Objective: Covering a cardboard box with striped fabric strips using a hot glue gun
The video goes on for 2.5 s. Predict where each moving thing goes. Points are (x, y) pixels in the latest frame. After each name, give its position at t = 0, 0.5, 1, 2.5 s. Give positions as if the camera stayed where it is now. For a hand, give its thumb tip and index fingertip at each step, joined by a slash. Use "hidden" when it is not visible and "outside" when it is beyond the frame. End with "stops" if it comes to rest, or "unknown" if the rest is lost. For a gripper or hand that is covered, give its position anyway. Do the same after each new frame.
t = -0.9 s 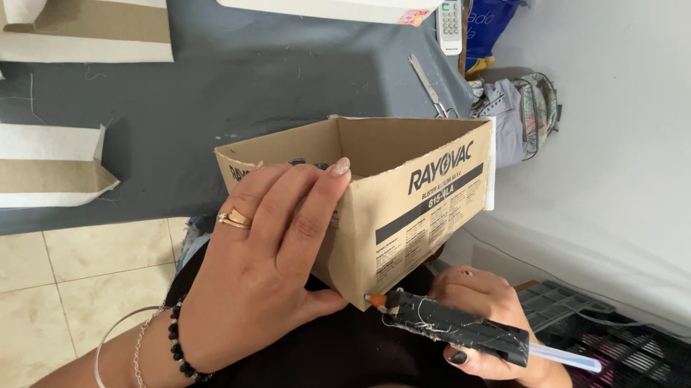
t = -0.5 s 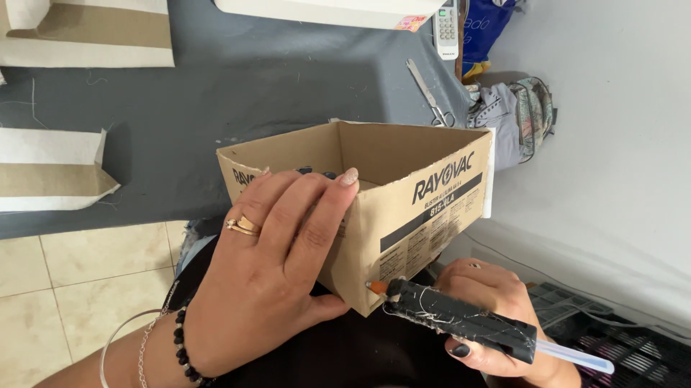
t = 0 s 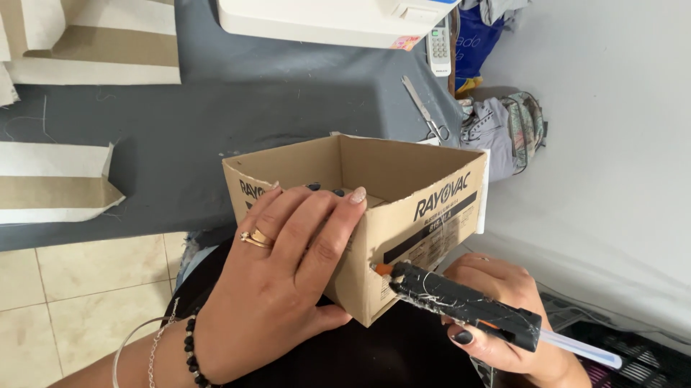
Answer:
brown Rayovac cardboard box: (364, 218) (363, 222) (363, 226) (372, 233)
black hot glue gun: (466, 306) (472, 287) (475, 283) (492, 270)
left hand: (351, 283)/(356, 199) (346, 288)/(359, 210) (339, 296)/(364, 219) (346, 293)/(351, 225)
right hand: (459, 328)/(452, 316) (463, 310)/(460, 305) (468, 309)/(458, 295) (490, 296)/(461, 284)

